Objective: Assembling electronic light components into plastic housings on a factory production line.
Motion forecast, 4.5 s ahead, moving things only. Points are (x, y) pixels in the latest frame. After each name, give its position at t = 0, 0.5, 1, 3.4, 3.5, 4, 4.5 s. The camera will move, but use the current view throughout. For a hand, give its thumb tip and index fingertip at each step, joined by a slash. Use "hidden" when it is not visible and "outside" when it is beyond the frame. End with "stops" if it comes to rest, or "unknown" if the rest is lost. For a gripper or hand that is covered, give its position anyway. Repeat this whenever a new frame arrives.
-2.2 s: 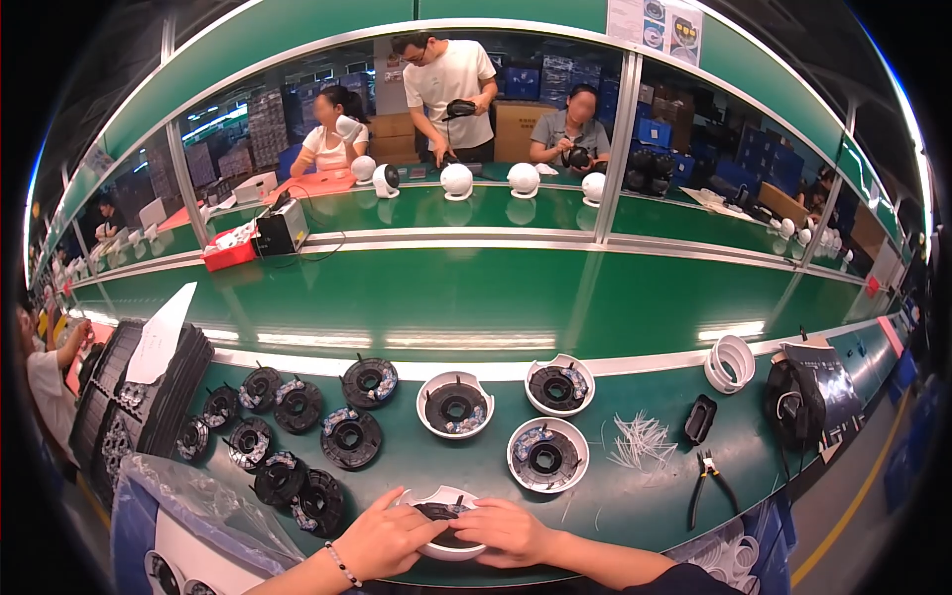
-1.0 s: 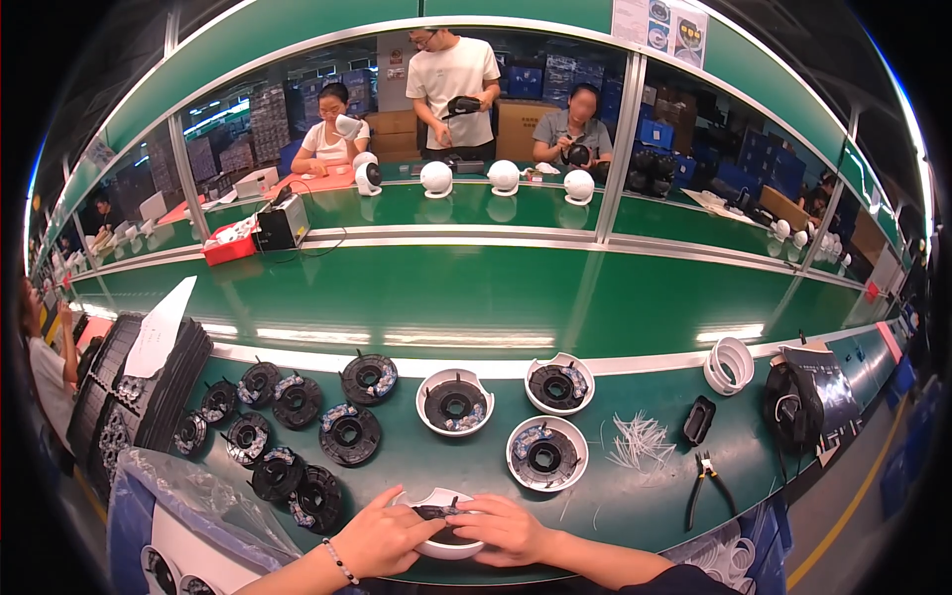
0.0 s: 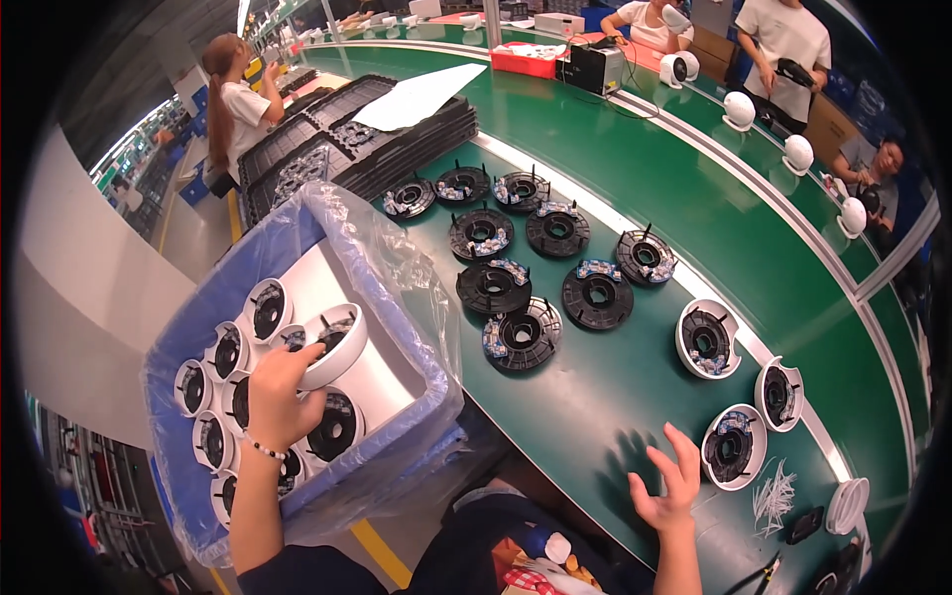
white housing with black light module: (330, 344) (377, 370) (380, 377) (369, 361) (370, 362) (371, 365) (387, 379)
left hand: (317, 384)/(320, 350) (393, 402)/(394, 377) (384, 400)/(377, 355) (360, 382)/(372, 367) (358, 387)/(372, 371) (361, 398)/(374, 369) (362, 342)/(369, 313)
right hand: (633, 476)/(654, 449) (631, 477)/(643, 458) (627, 473)/(638, 457) (630, 466)/(642, 451) (628, 466)/(639, 451) (644, 460)/(656, 445) (758, 469)/(765, 480)

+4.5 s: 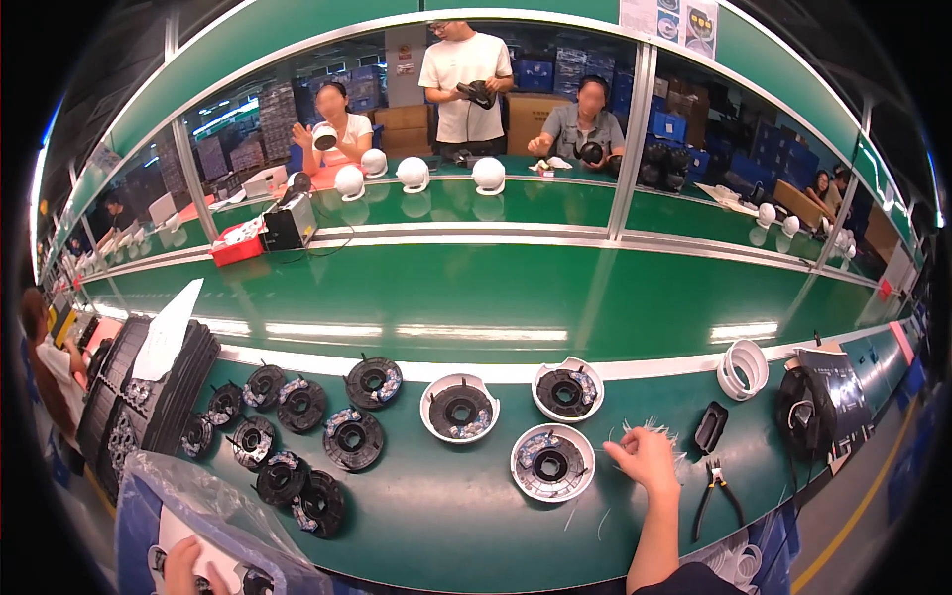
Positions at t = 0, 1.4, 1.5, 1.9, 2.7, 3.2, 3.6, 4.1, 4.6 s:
white housing with black light module: (552, 463) (536, 479) (532, 483) (487, 559) (179, 548) (203, 544) (200, 554) stops
left hand: (211, 569)/(199, 549) (411, 567)/(416, 551) (416, 566)/(407, 524) (454, 557)/(454, 542) (174, 566)/(177, 557) (190, 552)/(199, 550) (186, 563)/(182, 564) (294, 429)/(305, 404) (428, 425)/(435, 377)
right hand: (606, 446)/(625, 444) (560, 469)/(556, 448) (556, 474)/(547, 451) (505, 536)/(488, 517) (523, 517)/(507, 503) (525, 520)/(511, 501) (516, 528)/(500, 515) (510, 521)/(499, 510) (509, 511)/(499, 501)

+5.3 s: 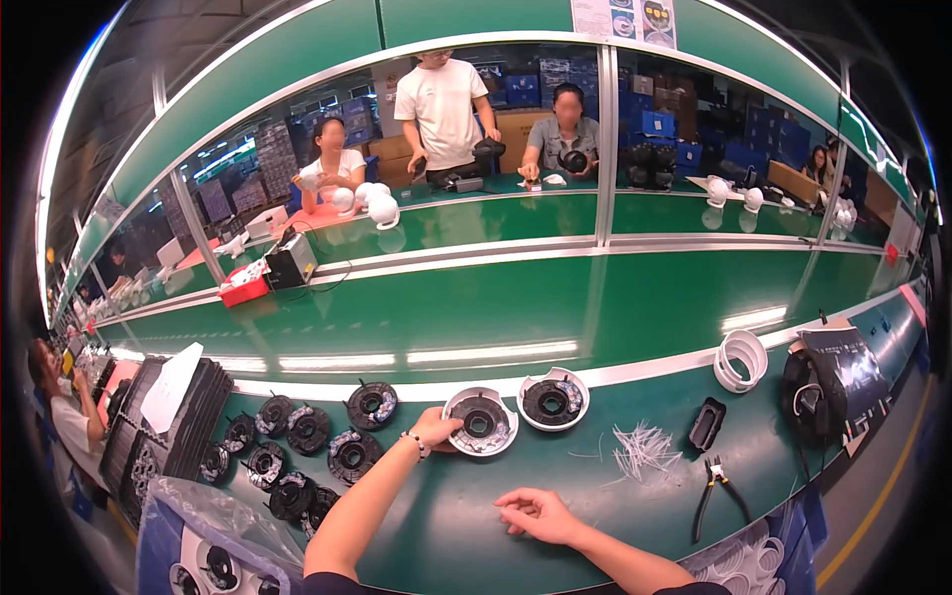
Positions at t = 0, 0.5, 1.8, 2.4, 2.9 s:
white housing with black light module: (479, 422) (295, 430) (181, 538) (194, 544) (194, 543)
left hand: (462, 420)/(464, 419) (266, 424)/(281, 422) (174, 549)/(179, 539) (186, 556)/(194, 548) (183, 547)/(196, 545)
right hand: (504, 513)/(495, 505) (509, 517)/(501, 510) (518, 511)/(511, 507) (526, 503)/(520, 499) (526, 501)/(521, 497)

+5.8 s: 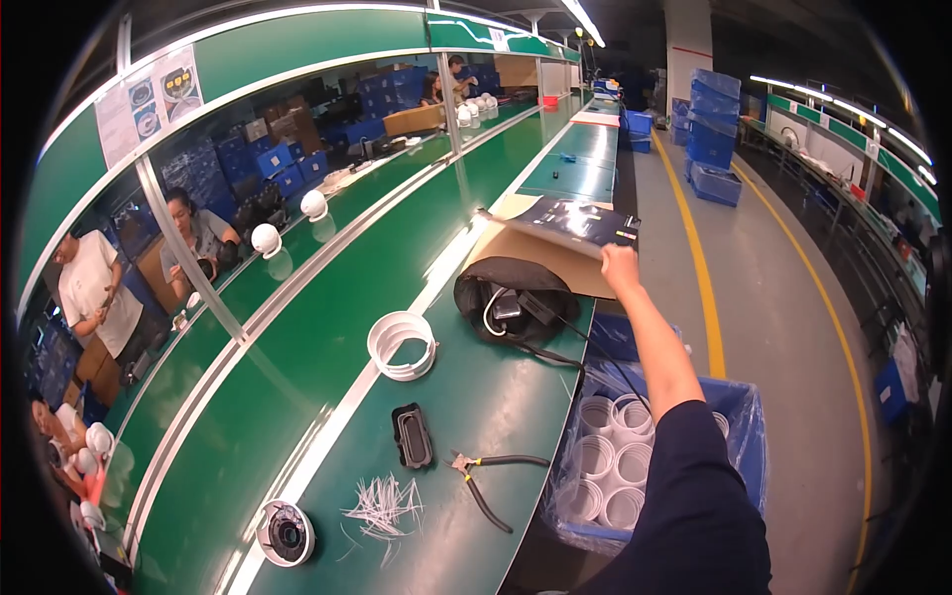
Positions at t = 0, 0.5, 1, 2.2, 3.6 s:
black printed cardboard sheet: (573, 226) (510, 193) (365, 470) hidden hidden
right hand: (604, 252)/(604, 254) (576, 202)/(578, 193) (515, 574)/(498, 574) outside outside

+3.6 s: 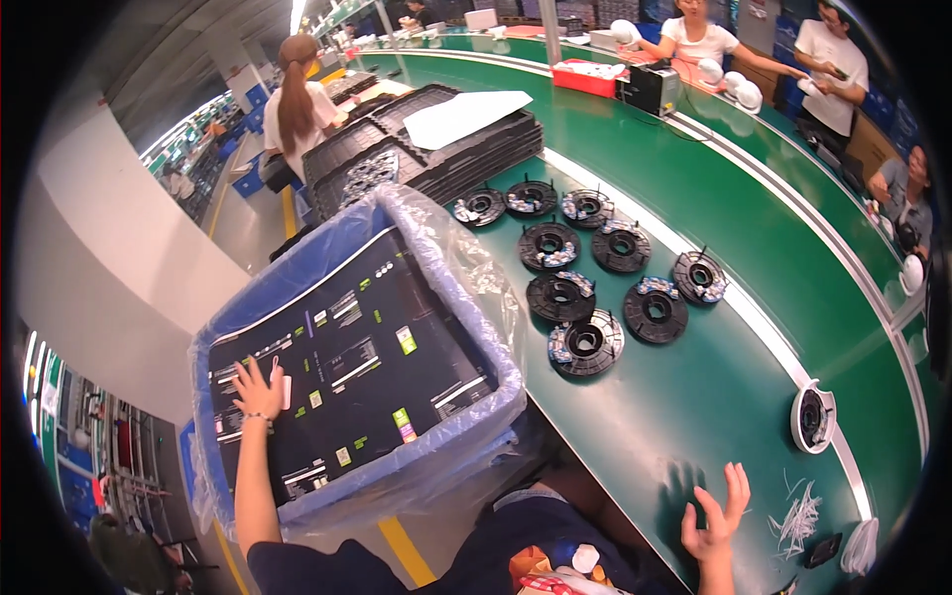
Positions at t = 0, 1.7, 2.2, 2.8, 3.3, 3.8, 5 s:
black printed cardboard sheet: (339, 372) hidden hidden hidden (483, 317) stops
black round light module: (699, 277) (699, 277) (699, 277) (699, 277) (699, 277) (699, 277) (725, 284)
right hand: (695, 510)/(699, 492) (693, 493)/(701, 484) (695, 495)/(705, 485) (705, 497)/(715, 488) (708, 498)/(718, 488) (706, 495)/(716, 486) (739, 487)/(745, 478)

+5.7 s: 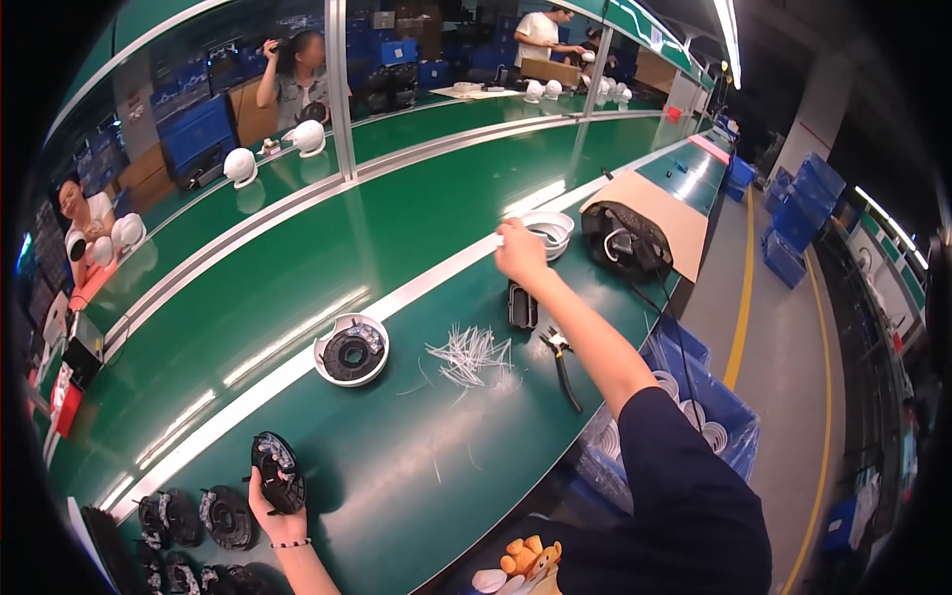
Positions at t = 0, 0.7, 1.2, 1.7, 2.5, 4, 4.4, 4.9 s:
black round light module: (277, 473) (313, 471) (303, 473) (301, 471) (330, 475) (341, 492) (339, 493) (350, 495)
white plastic housing ring: (538, 231) (430, 259) (375, 502) (361, 500) (300, 485) (299, 494) (300, 495) (309, 496)
left hand: (252, 471)/(261, 457) (270, 467)/(280, 457) (265, 471)/(272, 457) (266, 472)/(271, 458) (289, 484)/(294, 463) (275, 487)/(308, 463) (275, 488)/(304, 460) (268, 486)/(320, 457)
right hand: (499, 249)/(496, 235) (469, 263)/(485, 267) (394, 478)/(404, 465) (399, 542)/(368, 455) (344, 523)/(320, 424) (358, 537)/(306, 455) (358, 539)/(304, 453) (369, 537)/(307, 454)

